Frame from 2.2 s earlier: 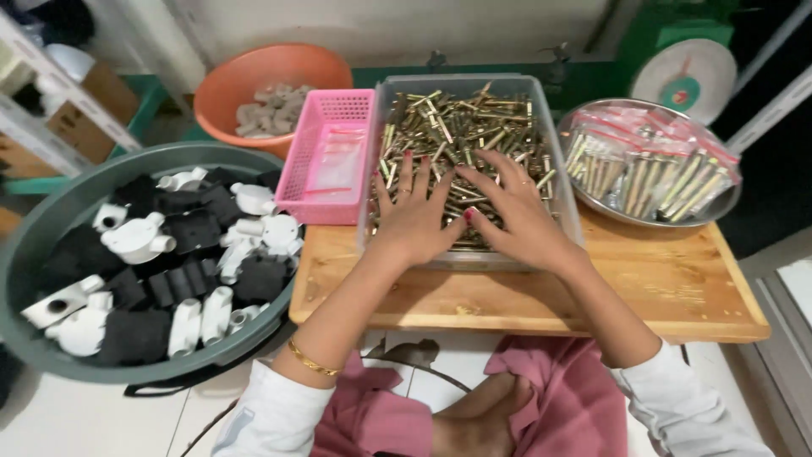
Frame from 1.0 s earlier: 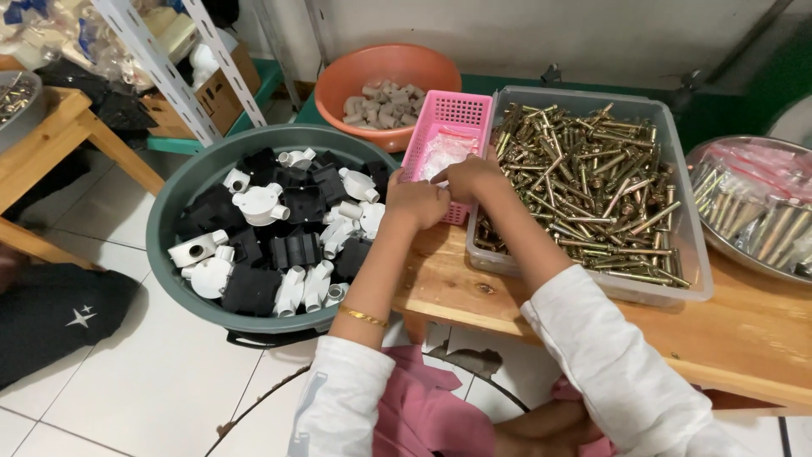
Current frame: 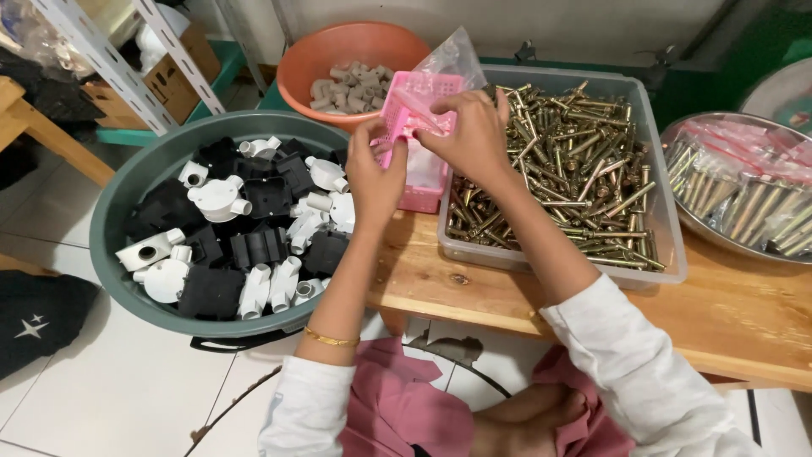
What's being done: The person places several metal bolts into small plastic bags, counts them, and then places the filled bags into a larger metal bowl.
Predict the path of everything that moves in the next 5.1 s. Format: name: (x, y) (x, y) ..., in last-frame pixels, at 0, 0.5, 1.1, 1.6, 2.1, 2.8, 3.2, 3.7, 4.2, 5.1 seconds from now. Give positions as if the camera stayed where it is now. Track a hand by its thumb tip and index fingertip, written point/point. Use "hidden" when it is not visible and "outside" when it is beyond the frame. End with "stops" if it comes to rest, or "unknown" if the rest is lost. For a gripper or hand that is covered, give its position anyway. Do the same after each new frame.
small clear zip bag with red strip: (439, 79) (617, 94) (623, 124) (605, 125) (598, 137) (619, 136) (613, 169) (611, 157) (580, 165) (571, 135)
left hand: (403, 142)/(385, 120) (604, 133)/(577, 134) (622, 149)/(599, 163) (618, 157)/(593, 172) (605, 175)/(579, 187) (596, 168)/(643, 111) (609, 171)/(655, 148) (575, 162)/(594, 122) (587, 197)/(634, 152) (570, 154)/(567, 100)
right hand: (422, 133)/(434, 114) (583, 155)/(590, 132) (607, 165)/(596, 167) (607, 167)/(601, 178) (605, 183)/(604, 186) (617, 173)/(602, 171) (630, 171)/(615, 167) (643, 170)/(622, 159) (588, 197)/(588, 183) (588, 216)/(583, 194)

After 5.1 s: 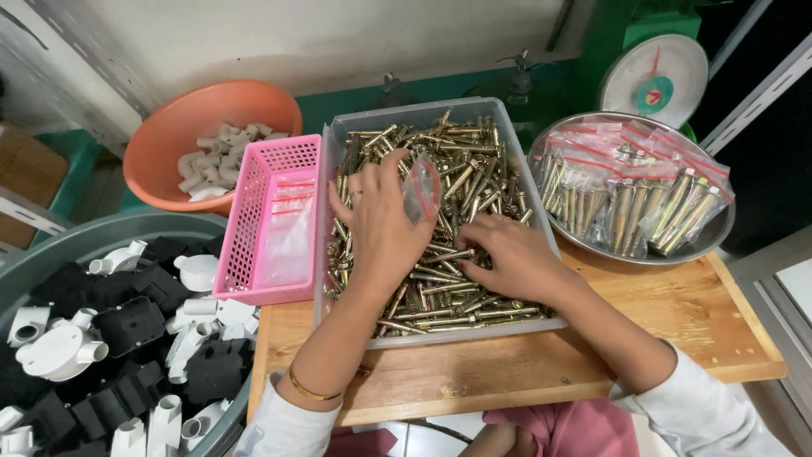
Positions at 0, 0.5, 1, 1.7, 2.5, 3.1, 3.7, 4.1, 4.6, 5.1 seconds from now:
small clear zip bag with red strip: (421, 189) (431, 209) (417, 215) (420, 217) (426, 223) (427, 227) (421, 219) (417, 218) (420, 223) (423, 223)
brass-colored anchor bolt: (454, 255) (475, 219) (469, 212) (476, 216) (484, 205) (495, 208) (485, 229) (486, 223) (493, 216) (491, 218)
left hand: (428, 209)/(405, 155) (470, 253)/(470, 185) (455, 217)/(465, 214) (457, 211)/(455, 244) (469, 217)/(469, 200) (471, 220)/(470, 205) (454, 217)/(455, 229) (452, 212)/(464, 234) (457, 216)/(463, 208) (465, 220)/(466, 214)
right hand: (468, 267)/(459, 240) (488, 208)/(479, 208) (490, 205)/(473, 221) (490, 205)/(475, 222) (514, 196)/(492, 209) (533, 198)/(510, 203) (475, 236)/(463, 229) (477, 224)/(463, 216) (486, 217)/(473, 213) (481, 219)/(470, 213)

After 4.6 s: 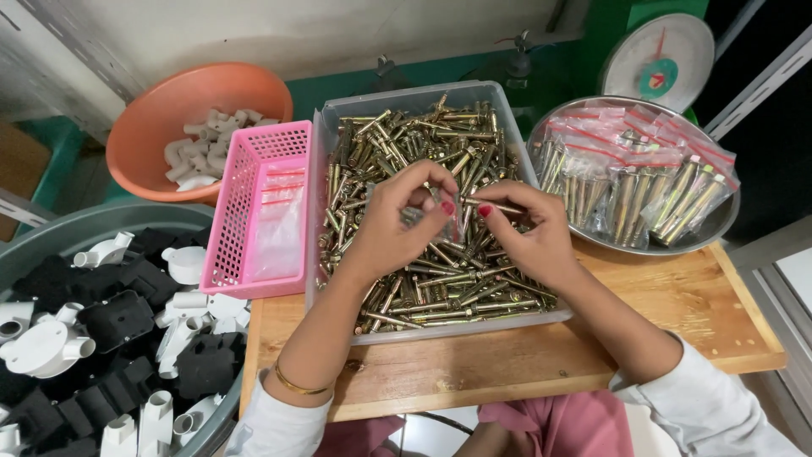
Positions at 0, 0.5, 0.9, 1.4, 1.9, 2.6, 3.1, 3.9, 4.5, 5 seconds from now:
brass-colored anchor bolt: (490, 206) (488, 207) (485, 215) (488, 209) (485, 211) (485, 210) (482, 203) (474, 207) (471, 202) (484, 196)
left hand: (452, 206)/(459, 197) (461, 210)/(462, 204) (452, 197)/(459, 223) (458, 209)/(461, 214) (460, 201)/(456, 221) (452, 195)/(446, 232) (442, 184)/(440, 226) (460, 221)/(468, 202) (460, 212)/(470, 196) (448, 201)/(458, 190)
right hand: (482, 207)/(469, 202) (478, 209)/(465, 203) (475, 214)/(461, 208) (485, 207)/(471, 204) (477, 213)/(465, 207) (478, 209)/(465, 203) (485, 209)/(476, 199) (485, 211)/(475, 197) (484, 203)/(474, 191) (488, 202)/(483, 190)

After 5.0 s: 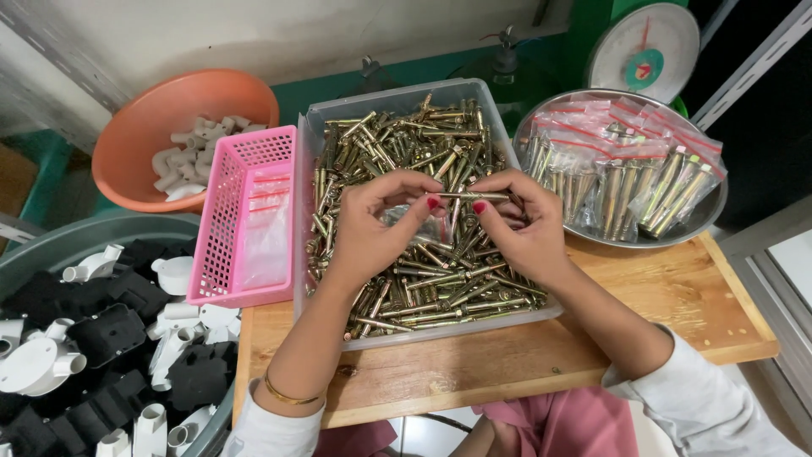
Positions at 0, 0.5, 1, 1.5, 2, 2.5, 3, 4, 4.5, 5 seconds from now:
small clear zip bag with red strip: (411, 220) (414, 221) (404, 219) (403, 213) (419, 217) (419, 218) (417, 220) (401, 214) (396, 208) (399, 217)
brass-colored anchor bolt: (469, 196) (473, 201) (483, 214) (477, 219) (450, 185) (447, 186) (452, 191) (466, 204) (458, 224) (438, 205)
left hand: (433, 202)/(442, 191) (434, 191)/(444, 175) (448, 208)/(455, 215) (449, 216)/(454, 224) (411, 176)/(424, 209) (413, 176)/(425, 211) (420, 180)/(427, 214) (435, 203)/(447, 230) (455, 224)/(450, 238) (435, 208)/(446, 203)
right hand: (474, 201)/(469, 189) (473, 206)/(466, 193) (467, 217)/(460, 203) (456, 220)/(447, 204) (515, 198)/(510, 183) (492, 185)/(479, 187) (481, 198)/(467, 193) (484, 205)/(469, 197) (463, 241)/(462, 204) (493, 219)/(480, 200)

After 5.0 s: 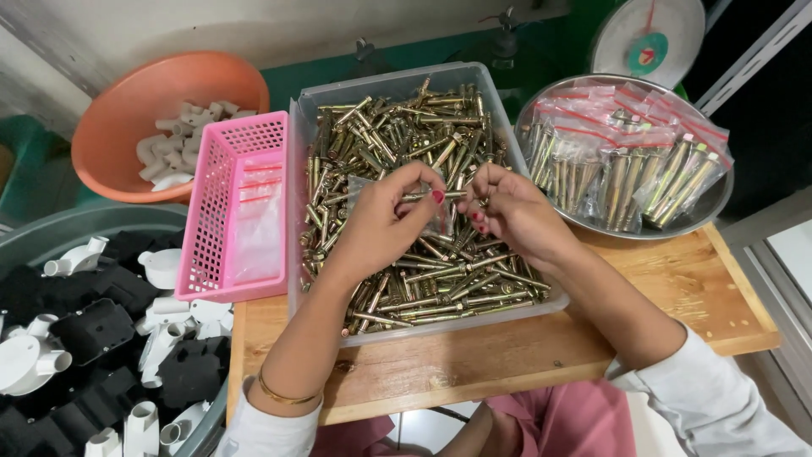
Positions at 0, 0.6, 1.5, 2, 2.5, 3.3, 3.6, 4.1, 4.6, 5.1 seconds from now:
brass-colored anchor bolt: (436, 196) (439, 197) (440, 203) (438, 205) (443, 200) (449, 209) (455, 216) (465, 214) (495, 203) hidden
left hand: (433, 198)/(445, 193) (435, 201)/(447, 196) (433, 207)/(444, 205) (430, 206)/(442, 208) (431, 204)/(450, 205) (434, 217)/(446, 219) (441, 217)/(448, 221) (446, 217)/(450, 220) (492, 206)/(508, 214) (492, 214)/(506, 211)
right hand: (492, 210)/(479, 189) (471, 199)/(443, 169) (478, 209)/(447, 154) (470, 213)/(452, 153) (477, 192)/(450, 186) (497, 177)/(488, 176) (485, 193)/(476, 200) (486, 190)/(474, 197) (511, 189)/(501, 204) (497, 201)/(485, 209)

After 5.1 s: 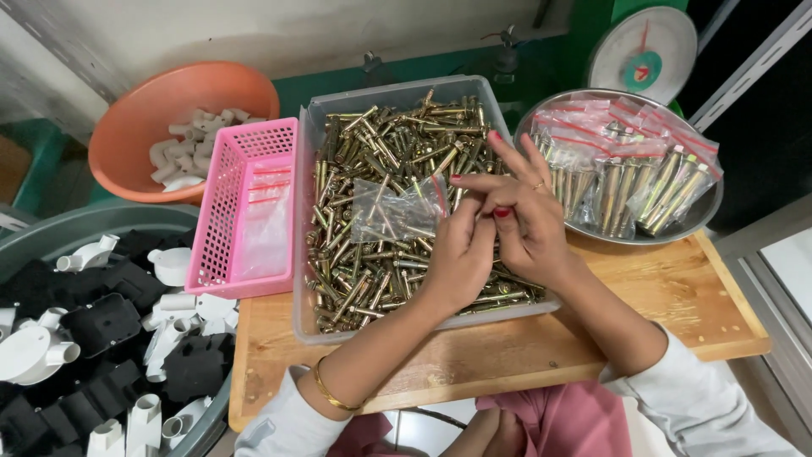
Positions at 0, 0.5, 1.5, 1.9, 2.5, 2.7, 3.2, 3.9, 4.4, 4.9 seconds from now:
left hand: (492, 219)/(505, 217) (483, 224)/(509, 208) (453, 195)/(472, 200) (439, 195)/(458, 197) (442, 196)/(463, 200) (443, 198)/(464, 203) (461, 198)/(482, 206) (472, 205)/(493, 214) (478, 213)/(496, 225) (491, 205)/(508, 203)
right hand: (496, 205)/(484, 214) (494, 215)/(482, 220) (523, 180)/(498, 198) (496, 236)/(489, 234) (497, 258)/(492, 254) (497, 257)/(494, 257) (485, 238)/(476, 233) (497, 186)/(502, 177) (510, 200)/(506, 187) (504, 205)/(490, 191)

